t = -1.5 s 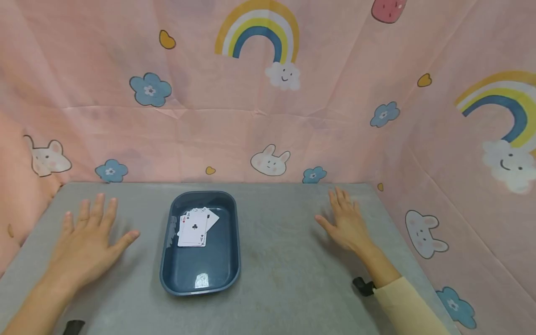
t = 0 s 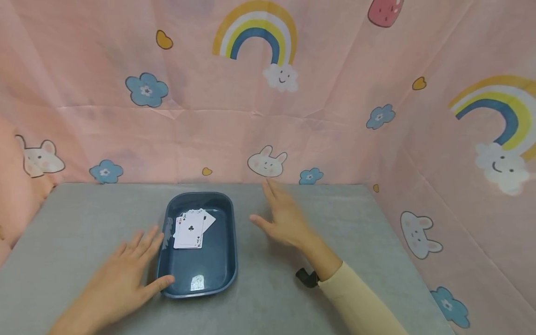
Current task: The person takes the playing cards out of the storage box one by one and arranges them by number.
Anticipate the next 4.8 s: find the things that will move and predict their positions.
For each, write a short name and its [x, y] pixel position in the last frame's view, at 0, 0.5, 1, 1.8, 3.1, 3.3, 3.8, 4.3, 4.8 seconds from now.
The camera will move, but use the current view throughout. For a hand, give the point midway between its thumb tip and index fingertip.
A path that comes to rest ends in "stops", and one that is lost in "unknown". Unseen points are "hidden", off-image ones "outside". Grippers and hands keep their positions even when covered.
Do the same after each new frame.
ace of clubs playing card: [191, 228] [191, 228] [191, 228] [191, 228] [190, 231] [188, 231] [188, 230] [191, 225] [198, 216]
right hand: [265, 197] [242, 201] [214, 206] [192, 217] [196, 231] [195, 230] [194, 229] [196, 225] [204, 216]

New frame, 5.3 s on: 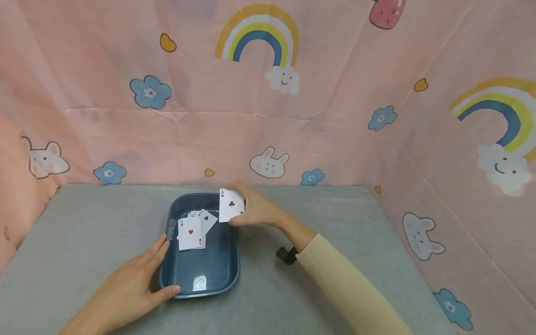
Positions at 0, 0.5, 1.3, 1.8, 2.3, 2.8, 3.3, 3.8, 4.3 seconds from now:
ace of clubs playing card: [231, 204] [251, 202] [259, 213] stops
right hand: [236, 203] [255, 201] [264, 212] [265, 202] [254, 195] [235, 196] [211, 206] [195, 220] [195, 231]

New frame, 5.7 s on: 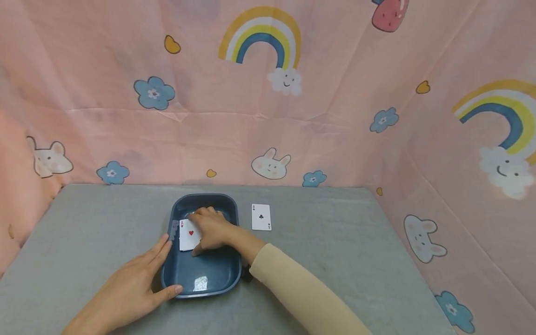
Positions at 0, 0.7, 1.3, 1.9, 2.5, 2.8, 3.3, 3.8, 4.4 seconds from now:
ace of hearts playing card: [191, 233] [194, 224] [204, 217] [228, 212] [251, 207] [268, 206] [283, 212] [284, 216] [285, 217]
right hand: [199, 233] [201, 225] [211, 218] [234, 212] [258, 207] [274, 205] [289, 211] stops

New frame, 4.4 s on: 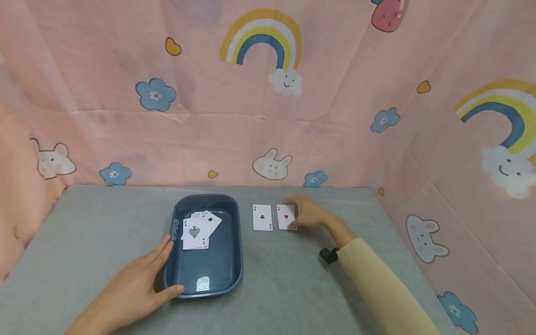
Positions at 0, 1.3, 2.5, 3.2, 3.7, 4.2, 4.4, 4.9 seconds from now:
ace of spades playing card: [194, 233] [194, 233] [194, 231] [195, 231] [195, 231] [193, 228] [197, 225] [210, 221]
right hand: [294, 213] [246, 188] [200, 226] [204, 232] [203, 231] [201, 228] [205, 226] [217, 222]

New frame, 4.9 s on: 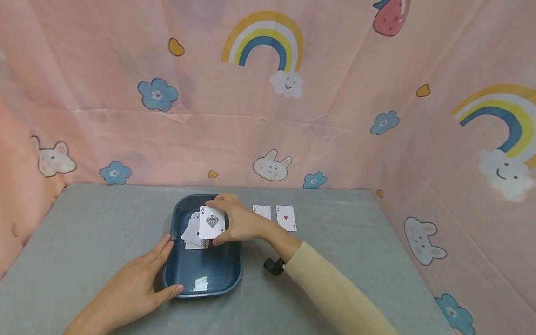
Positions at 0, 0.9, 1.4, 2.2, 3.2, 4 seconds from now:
ace of spades playing card: [212, 221] [251, 217] [271, 211] [303, 214] [307, 219] [307, 220]
right hand: [218, 222] [255, 217] [277, 212] [308, 215] [314, 215] [297, 197]

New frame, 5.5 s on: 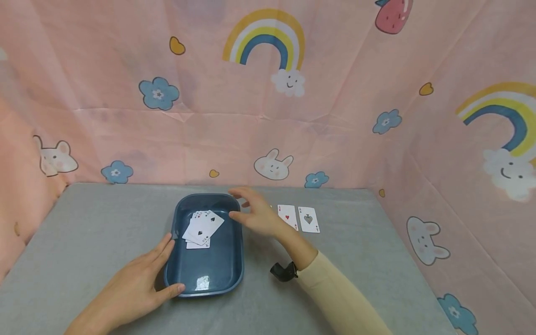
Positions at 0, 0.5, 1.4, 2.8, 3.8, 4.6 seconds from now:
two of spades playing card: [206, 226] [206, 226] [199, 227] [198, 228] [208, 222] [241, 225]
right hand: [237, 202] [216, 205] [207, 222] [205, 226] [216, 221] [248, 224]

